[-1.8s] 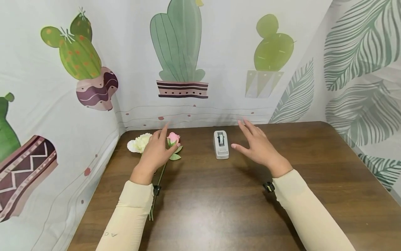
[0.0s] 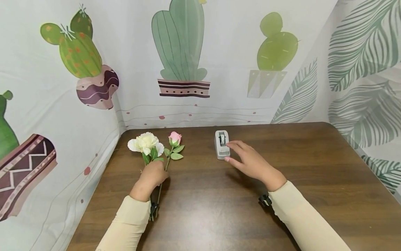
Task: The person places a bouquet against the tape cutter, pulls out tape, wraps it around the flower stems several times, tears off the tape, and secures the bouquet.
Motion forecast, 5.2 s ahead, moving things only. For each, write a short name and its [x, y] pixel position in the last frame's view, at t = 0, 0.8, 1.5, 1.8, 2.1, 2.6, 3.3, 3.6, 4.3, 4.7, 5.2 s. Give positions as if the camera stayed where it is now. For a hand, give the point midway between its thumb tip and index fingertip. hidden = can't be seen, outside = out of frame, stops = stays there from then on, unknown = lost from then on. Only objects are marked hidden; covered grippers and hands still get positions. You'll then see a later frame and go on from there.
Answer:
pink rose: [175, 139] [188, 127] [211, 124] [218, 125] [225, 128] [230, 130] [238, 127] [246, 121] [250, 121] [250, 120] [252, 117]
left hand: [161, 175] [170, 166] [185, 165] [190, 167] [194, 169] [200, 172] [209, 172] [211, 175] [213, 180] [214, 181] [206, 171]
right hand: [222, 151] [216, 156] [211, 160] [209, 161] [208, 160] [212, 155] [215, 155] [221, 148] [225, 145] stops

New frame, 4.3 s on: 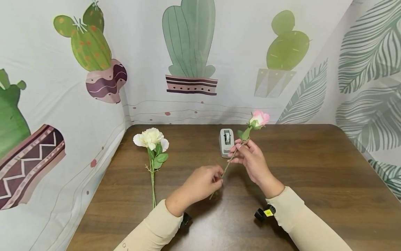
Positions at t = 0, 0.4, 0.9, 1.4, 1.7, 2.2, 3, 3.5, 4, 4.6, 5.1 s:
cream rose with green leaves: [152, 138] [152, 138] [152, 138] [152, 138] [152, 138] [152, 138] [144, 142] [143, 142] [141, 138] [135, 133] [140, 128]
left hand: [218, 178] [219, 178] [211, 169] [195, 165] [184, 166] [162, 169] [148, 167] [145, 169] [146, 170] [142, 162] [143, 159]

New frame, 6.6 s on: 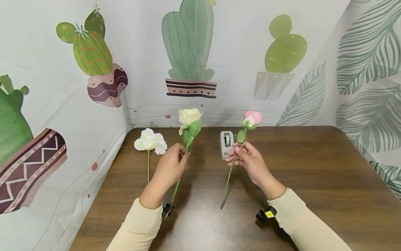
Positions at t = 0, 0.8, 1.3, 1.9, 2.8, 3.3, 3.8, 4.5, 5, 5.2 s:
pink rose: [253, 119] [242, 123] [242, 126] [245, 129] [255, 134] [265, 131] [270, 130] [270, 131] [273, 132] [273, 133]
cream rose with green leaves: [190, 118] [217, 119] [224, 122] [226, 125] [238, 125] [249, 120] [254, 118] [255, 119] [259, 122] [258, 122]
left hand: [182, 154] [205, 157] [213, 160] [215, 162] [216, 162] [215, 164] [218, 167] stops
right hand: [229, 147] [222, 153] [219, 157] [218, 157] [221, 156] [227, 149] [231, 146] [227, 146] [231, 146] [231, 146]

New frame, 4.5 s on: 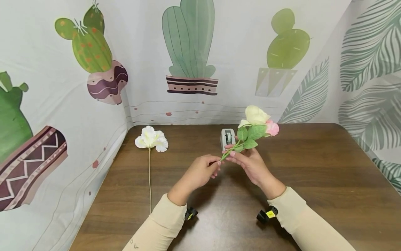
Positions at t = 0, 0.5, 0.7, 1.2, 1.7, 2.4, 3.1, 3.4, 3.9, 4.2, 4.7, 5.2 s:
white flower with thin stem: [152, 139] [152, 139] [152, 139] [152, 139] [152, 139] [152, 139] [152, 139] [149, 139] [148, 136] [150, 131] [161, 123] [172, 120]
left hand: [217, 163] [219, 166] [219, 166] [211, 157] [184, 144] [154, 145] [144, 161] [142, 164] [145, 159] [147, 152] [156, 145] [168, 145]
right hand: [228, 144] [232, 143] [232, 143] [235, 142] [236, 142] [236, 141] [235, 142] [235, 142] [235, 142] stops

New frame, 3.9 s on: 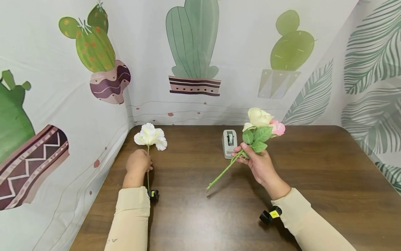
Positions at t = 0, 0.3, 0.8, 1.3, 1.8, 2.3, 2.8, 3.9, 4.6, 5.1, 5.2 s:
pink rose: [278, 128] [276, 129] [275, 128] [273, 129] [271, 130] [268, 132] [262, 134] [262, 138] [265, 141] [269, 140] [270, 140]
cream rose with green leaves: [259, 118] [258, 118] [257, 119] [254, 119] [252, 120] [249, 123] [246, 125] [245, 126] [247, 127] [252, 125] [253, 125]
white flower with thin stem: [150, 137] [152, 131] [163, 124] [175, 121] [189, 119] [204, 121] [221, 124] [236, 134] [238, 136] [243, 134] [244, 134]
left hand: [146, 159] [148, 152] [158, 146] [169, 145] [182, 147] [193, 150] [206, 154] [222, 159] [222, 159] [218, 161] [218, 162]
right hand: [237, 143] [236, 144] [236, 145] [234, 145] [232, 146] [229, 149] [225, 153] [222, 155] [223, 156] [227, 153] [227, 152]

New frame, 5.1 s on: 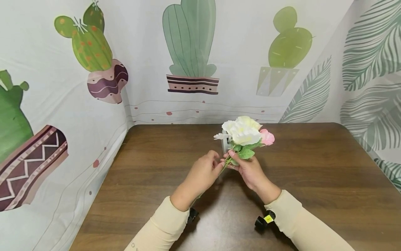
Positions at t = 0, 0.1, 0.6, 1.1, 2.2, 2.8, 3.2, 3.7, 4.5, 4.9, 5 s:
pink rose: [267, 138] [268, 138] [277, 137] [278, 139] [267, 140] [272, 161] [273, 167] [280, 165] [285, 163] stops
cream rose with green leaves: [250, 123] [252, 123] [263, 120] [265, 124] [259, 125] [267, 143] [268, 149] [274, 147] [280, 145] stops
white flower with thin stem: [241, 132] [242, 132] [252, 128] [255, 128] [251, 127] [262, 144] [262, 149] [268, 147] [275, 145] stops
left hand: [217, 160] [216, 161] [214, 171] [215, 167] [210, 157] [214, 166] [213, 168] [215, 165] [221, 157] stops
right hand: [225, 151] [226, 151] [232, 145] [234, 144] [214, 168] [216, 160] [219, 164] [223, 162] [230, 154] [230, 147] [230, 147]

